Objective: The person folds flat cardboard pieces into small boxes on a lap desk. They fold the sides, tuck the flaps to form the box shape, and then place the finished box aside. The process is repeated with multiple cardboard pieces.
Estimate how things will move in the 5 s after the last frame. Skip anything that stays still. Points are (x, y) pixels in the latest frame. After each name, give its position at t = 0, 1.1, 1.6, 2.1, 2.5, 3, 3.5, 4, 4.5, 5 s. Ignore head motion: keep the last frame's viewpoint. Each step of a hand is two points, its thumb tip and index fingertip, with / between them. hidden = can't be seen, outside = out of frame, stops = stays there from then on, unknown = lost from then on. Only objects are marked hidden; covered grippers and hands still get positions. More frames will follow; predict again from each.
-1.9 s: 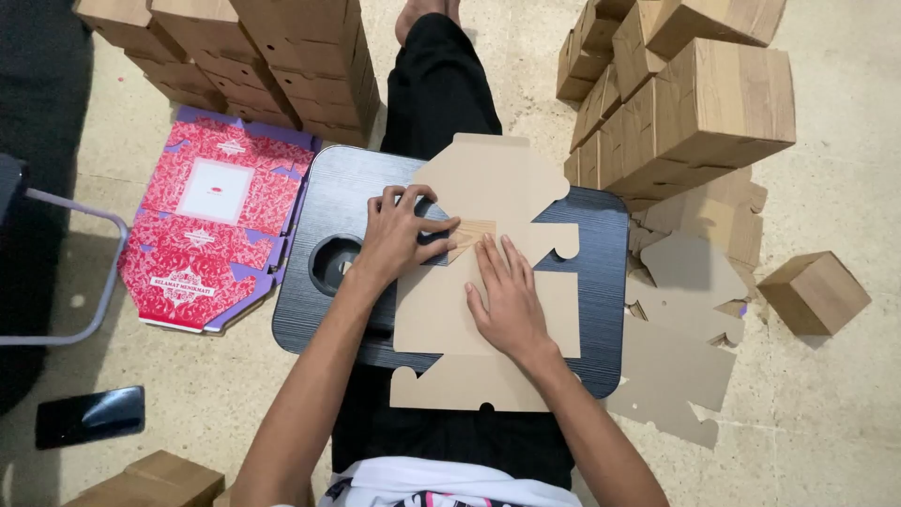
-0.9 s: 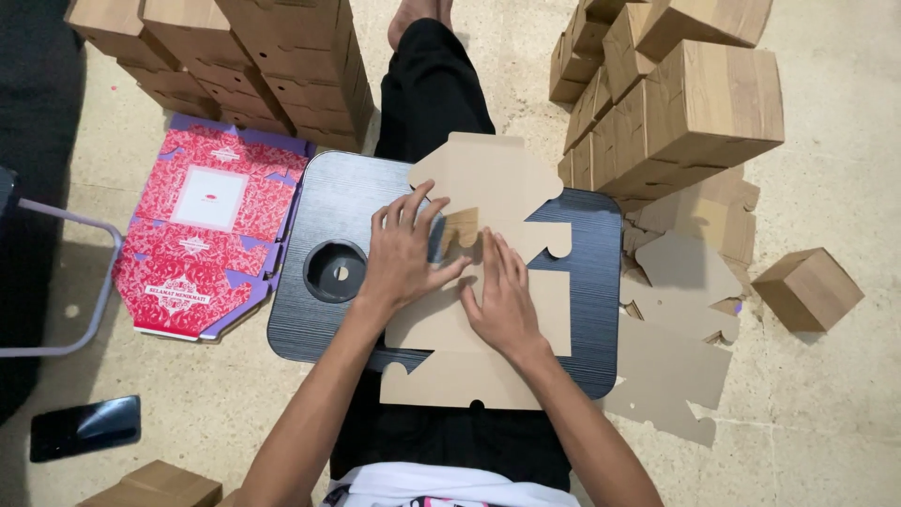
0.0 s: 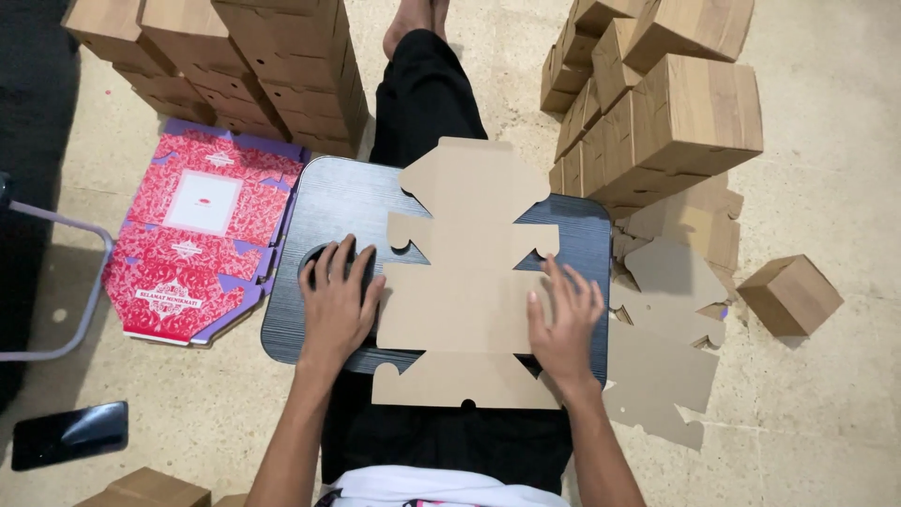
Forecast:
left hand: (383, 279)/(373, 250) (514, 374)/(517, 330) (511, 374)/(515, 330) (509, 375)/(497, 315) (499, 374)/(487, 308) (506, 370)/(499, 315) (505, 369)/(497, 312) (472, 345)/(466, 291) (426, 346)/(399, 300) (401, 323)/(388, 280)
right hand: (533, 293)/(547, 258) (547, 350)/(584, 311) (575, 333)/(578, 306) (522, 349)/(507, 312) (491, 362)/(497, 319) (494, 314)/(505, 284) (489, 315)/(502, 286) (508, 346)/(545, 291) (542, 357)/(528, 323) (482, 355)/(478, 314)

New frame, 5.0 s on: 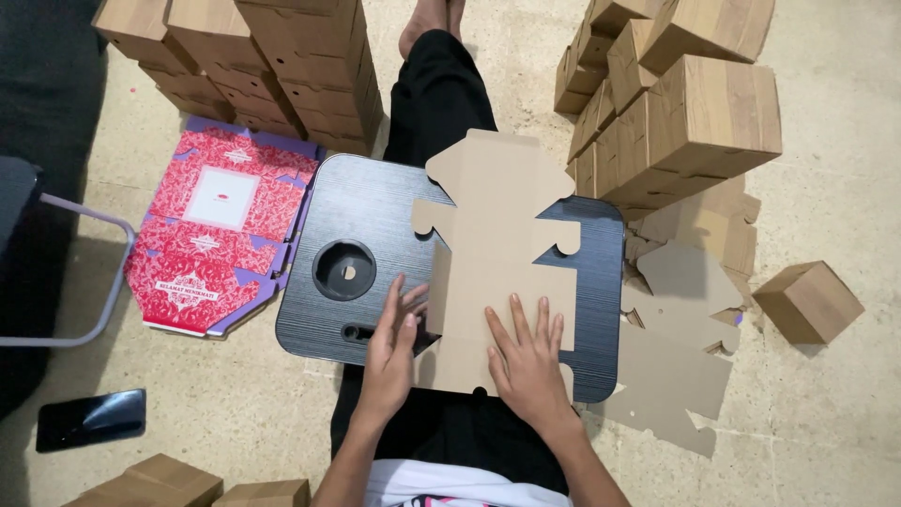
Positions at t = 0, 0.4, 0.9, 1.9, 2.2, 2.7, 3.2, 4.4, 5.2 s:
brown cardboard box blank: (493, 268) (494, 266) (491, 262) (491, 263) (491, 268) (491, 265) (507, 243) (501, 244) (499, 245)
left hand: (410, 315)/(398, 273) (441, 297)/(458, 275) (448, 282)/(455, 267) (457, 352)/(479, 313) (457, 349)/(469, 325) (454, 385)/(440, 307) (444, 313)/(449, 273) (477, 316)/(486, 277) (442, 305)/(441, 265)
right hand: (489, 350)/(487, 309) (480, 347)/(459, 322) (493, 310)/(496, 266) (495, 317)/(483, 295) (452, 395)/(466, 316) (483, 378)/(472, 347) (499, 315)/(504, 280) (475, 324)/(483, 279) (538, 320)/(556, 280)

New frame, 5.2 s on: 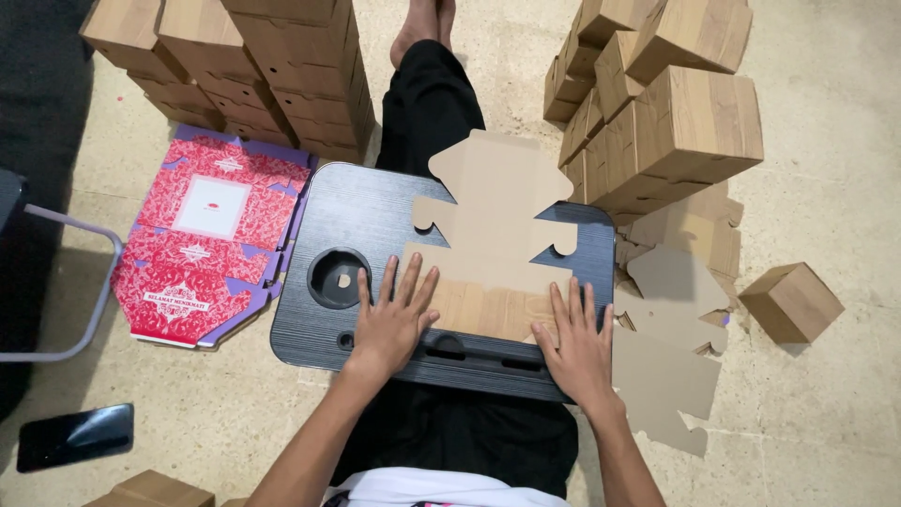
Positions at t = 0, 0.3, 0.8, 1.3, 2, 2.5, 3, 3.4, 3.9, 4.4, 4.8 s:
brown cardboard box blank: (494, 251) (496, 253) (501, 269) (487, 289) (509, 292) (511, 289) (513, 282) stops
left hand: (440, 311)/(438, 271) (456, 313)/(445, 272) (487, 358)/(501, 346) (360, 350)/(413, 354) (382, 322)/(419, 312) (409, 320)/(402, 308) (415, 306)/(402, 253) (409, 308)/(411, 289) (448, 314)/(445, 277) (419, 314)/(413, 233) (373, 269)/(367, 224)
right hand: (534, 325)/(551, 285) (532, 327)/(550, 301) (505, 391)/(511, 387) (540, 342)/(544, 296) (543, 383)/(564, 328) (551, 356)/(567, 314) (445, 342)/(432, 305) (448, 348)/(427, 316) (457, 322)/(443, 310) (455, 320)/(445, 310) (449, 336)/(437, 312)

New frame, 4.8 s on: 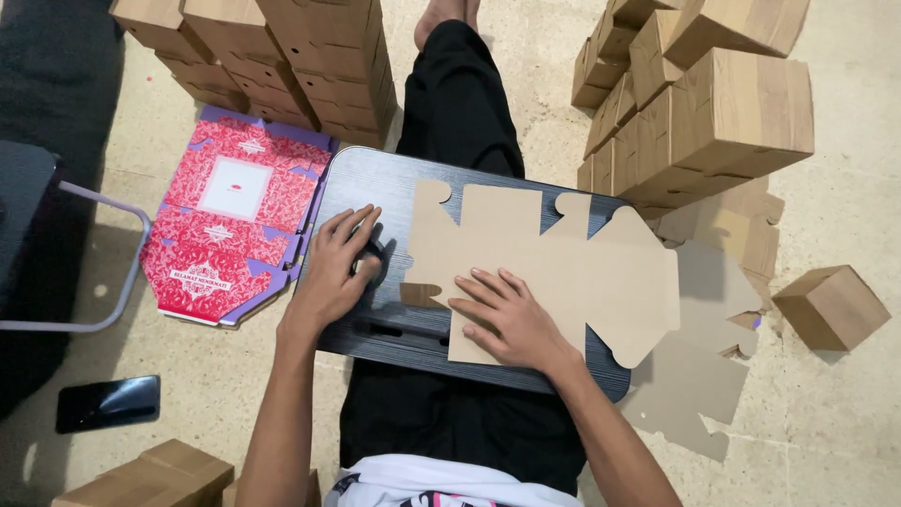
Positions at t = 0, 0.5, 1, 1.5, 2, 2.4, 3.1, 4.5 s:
left hand: (386, 258)/(381, 211) (428, 217)/(414, 193) (449, 200)/(438, 185) (433, 188)/(441, 196) (432, 238)/(436, 229) (451, 252)/(457, 237) (434, 200)/(450, 154) (471, 353)/(478, 325)
right hand: (460, 329)/(449, 304) (455, 351)/(440, 321) (454, 340)/(442, 318) (456, 334)/(441, 315) (458, 332)/(442, 315) (458, 332)/(442, 315) (455, 324)/(439, 300) (561, 380)/(565, 329)

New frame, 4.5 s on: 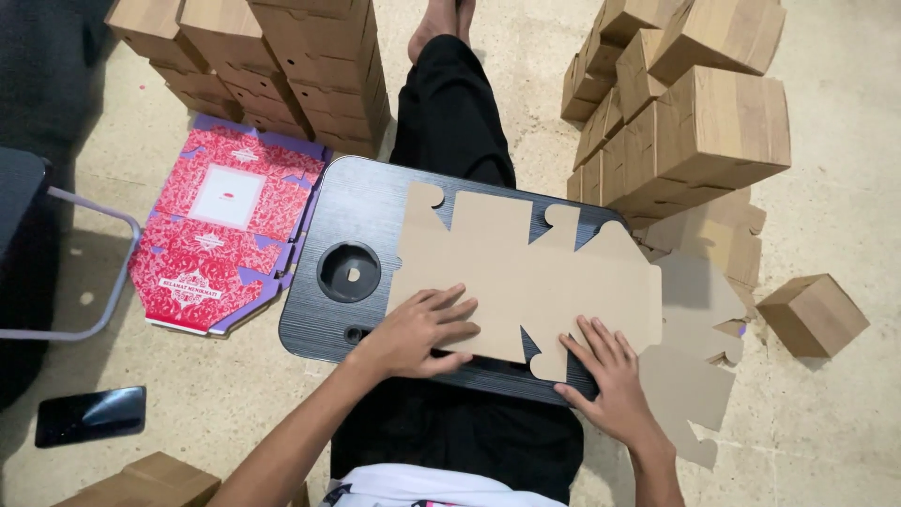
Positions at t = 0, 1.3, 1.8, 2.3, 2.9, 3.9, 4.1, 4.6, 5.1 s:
brown cardboard box blank: (515, 282) (521, 274) (526, 260) (523, 256) (520, 252) (524, 255) (523, 255) (523, 255) (514, 255)
left hand: (469, 359)/(476, 331) (488, 307)/(482, 305) (488, 306)/(480, 300) (492, 312)/(489, 305) (489, 319)/(486, 265) (432, 308)/(437, 305) (448, 304)/(450, 302) (467, 304)/(471, 303) (481, 332)/(477, 324)
right hand: (557, 385)/(560, 335) (567, 336)/(551, 320) (536, 306)/(529, 286) (515, 312)/(495, 292) (506, 304)/(494, 292) (507, 303)/(492, 295) (503, 304)/(491, 295) (501, 303)/(485, 303) (497, 303)/(501, 319)

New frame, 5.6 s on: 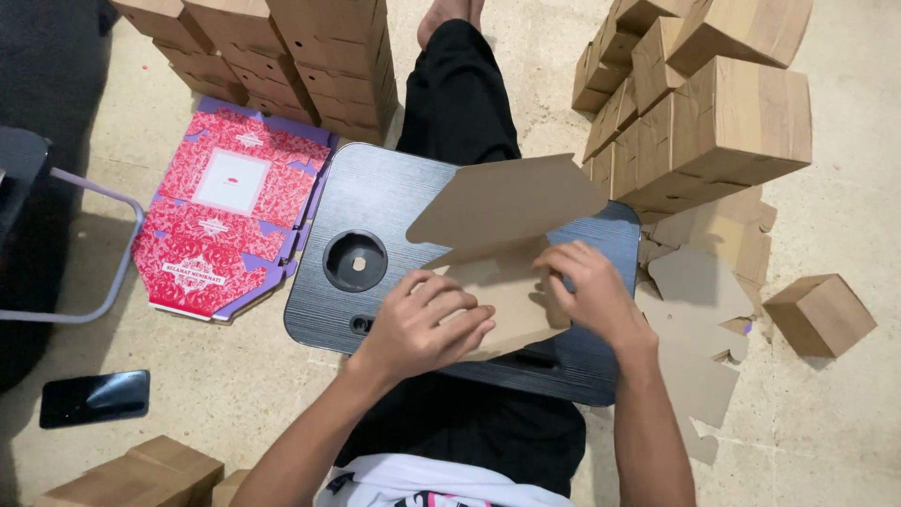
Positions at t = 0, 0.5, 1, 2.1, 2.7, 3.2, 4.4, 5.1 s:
brown cardboard box blank: (500, 265) (495, 272) (493, 282) (483, 273) (481, 268) stops
left hand: (489, 320)/(489, 314) (497, 304)/(504, 293) (469, 363)/(483, 320) (475, 337)/(490, 306) (477, 324)/(482, 328) (485, 317)/(495, 312) (485, 318)/(503, 300) (485, 320)/(511, 298)
right hand: (551, 272)/(533, 266) (443, 420)/(448, 388) (508, 391)/(508, 313) (564, 354)/(542, 356) (546, 334)/(552, 334) (557, 324)/(561, 324) (551, 310)/(544, 307) (536, 314)/(533, 315)

